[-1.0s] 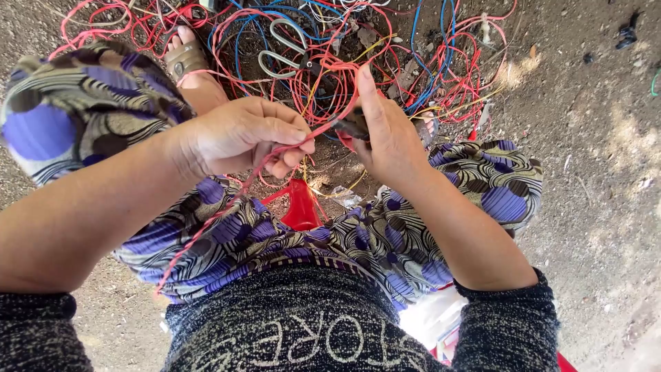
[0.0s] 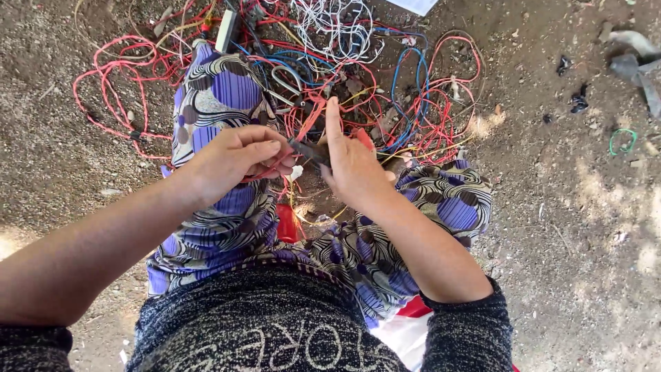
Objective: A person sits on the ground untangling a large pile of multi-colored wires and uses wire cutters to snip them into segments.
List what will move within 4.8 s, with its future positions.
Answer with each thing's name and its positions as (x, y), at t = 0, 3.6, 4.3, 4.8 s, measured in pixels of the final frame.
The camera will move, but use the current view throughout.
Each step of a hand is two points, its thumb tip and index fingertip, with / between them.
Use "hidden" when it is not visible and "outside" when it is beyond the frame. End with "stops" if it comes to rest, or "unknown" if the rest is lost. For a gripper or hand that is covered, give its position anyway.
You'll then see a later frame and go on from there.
black and red wire cutters: (313, 154) (372, 120) (379, 113) (347, 130)
long red wire: (294, 143) (230, 105) (203, 120) (273, 142)
left hand: (275, 144)/(287, 147) (0, 80)/(3, 92) (56, 290)/(53, 288) (44, 145)/(91, 125)
right hand: (327, 162)/(335, 99) (360, 124)/(395, 77) (358, 125)/(403, 76) (338, 132)/(375, 79)

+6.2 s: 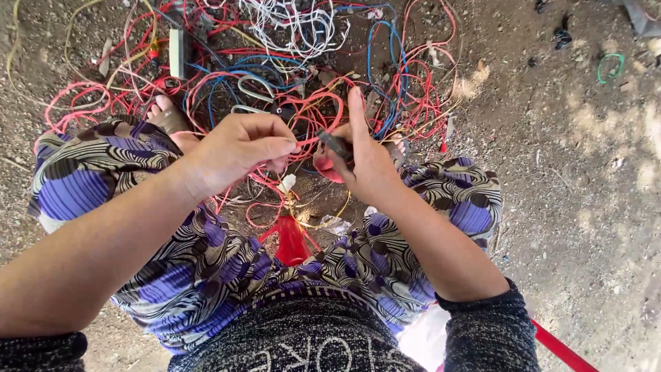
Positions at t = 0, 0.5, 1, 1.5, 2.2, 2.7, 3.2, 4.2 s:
black and red wire cutters: (337, 147) (311, 158) (322, 161) (313, 162) (317, 156) (313, 173) (315, 148) (298, 158)
long red wire: (306, 143) (287, 149) (300, 168) (291, 147) (288, 177) (276, 141) (279, 164) (276, 145)
left hand: (289, 145)/(293, 149) (279, 151)/(284, 155) (289, 174)/(298, 179) (283, 159)/(283, 162) (278, 184)/(284, 185) (270, 137)/(255, 148) (269, 160)/(281, 184) (270, 151)/(276, 166)
right hand: (334, 152)/(357, 91) (306, 179)/(325, 113) (327, 159)/(335, 107) (314, 180)/(319, 120) (311, 154)/(327, 100) (302, 187)/(302, 126) (320, 141)/(321, 91) (305, 177)/(296, 122)

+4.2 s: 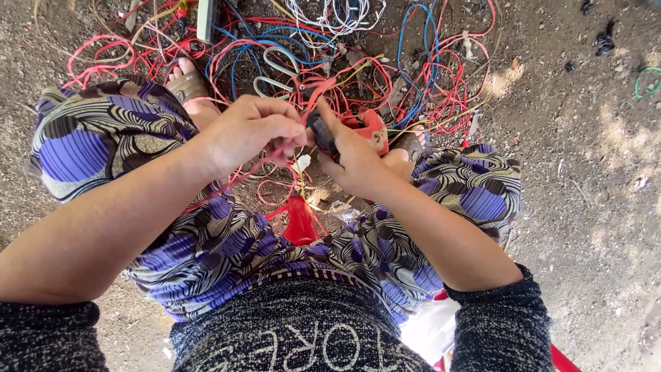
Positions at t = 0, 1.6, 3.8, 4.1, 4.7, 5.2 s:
black and red wire cutters: (323, 136) (372, 85) (434, 76) (431, 78) (358, 122) (356, 120)
long red wire: (304, 120) (256, 95) (144, 79) (260, 157) (280, 151) (317, 126)
left hand: (297, 125)/(302, 140) (163, 116)/(188, 134) unknown
right hand: (328, 157)/(326, 99) (359, 95)/(400, 20) (419, 64)/(475, 6) (410, 88)/(469, 21) (345, 123)/(386, 53) (353, 123)/(387, 54)

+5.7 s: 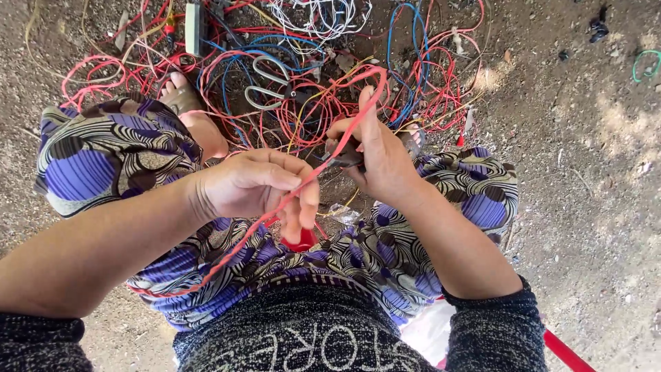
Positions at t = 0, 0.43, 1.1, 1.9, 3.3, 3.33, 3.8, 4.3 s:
black and red wire cutters: (344, 155) (341, 163) (329, 150) (325, 158) (322, 148) (325, 146) (324, 149) (323, 161)
long red wire: (315, 174) (296, 151) (300, 153) (302, 148) (289, 161) (290, 161) (291, 156) (289, 148)
left hand: (296, 177)/(306, 201) (290, 148)/(281, 157) (294, 153)/(307, 163) (292, 162)/(294, 165) (281, 154)/(298, 174) (281, 157)/(297, 177) (289, 157)/(278, 163) (281, 144)/(272, 154)
right hand: (338, 151)/(369, 92) (340, 177)/(339, 113) (334, 153)/(338, 89) (324, 177)/(330, 108) (327, 145)/(322, 88) (327, 145)/(326, 89) (321, 167)/(328, 96) (318, 176)/(320, 108)

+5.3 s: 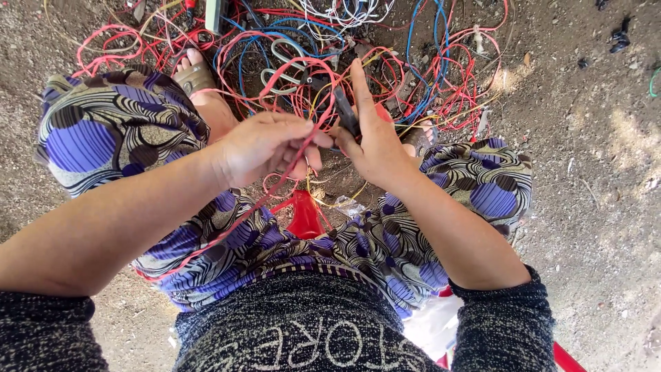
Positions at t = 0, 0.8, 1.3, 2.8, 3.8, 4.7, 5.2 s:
black and red wire cutters: (347, 114) (345, 114) (340, 111) (343, 100) (329, 143) (324, 132) (372, 100)
long red wire: (314, 130) (310, 112) (298, 100) (317, 118) (279, 86) (282, 107) (203, 70)
left hand: (308, 125)/(328, 144) (304, 105)/(297, 105) (292, 111)/(292, 124) (316, 125)/(332, 133) (280, 119)/(270, 130) (270, 127)/(273, 142) unknown
right hand: (343, 133)/(360, 63) (348, 137)/(360, 68) (347, 129)/(351, 60) (345, 119)/(360, 50) (311, 143)/(315, 83) (314, 136)/(319, 70) (359, 104)/(384, 26)

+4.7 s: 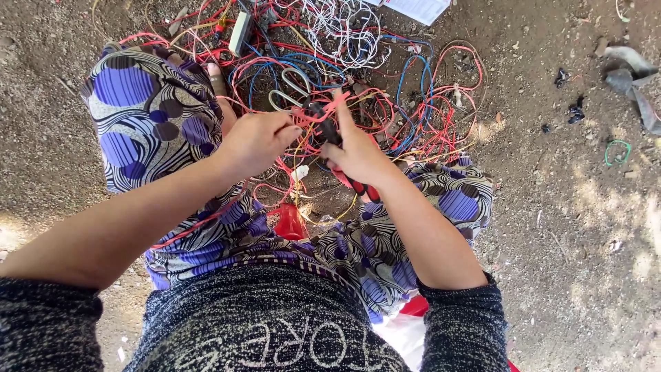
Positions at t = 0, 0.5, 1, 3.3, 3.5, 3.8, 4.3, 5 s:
black and red wire cutters: (336, 145) (382, 124) (394, 130) hidden hidden hidden (381, 114) (353, 130)
long red wire: (305, 116) (245, 72) (268, 132) hidden hidden (256, 16) (263, 158) (303, 117)
right hand: (327, 146)/(340, 91) (370, 125)/(400, 66) (384, 123)/(412, 76) unknown

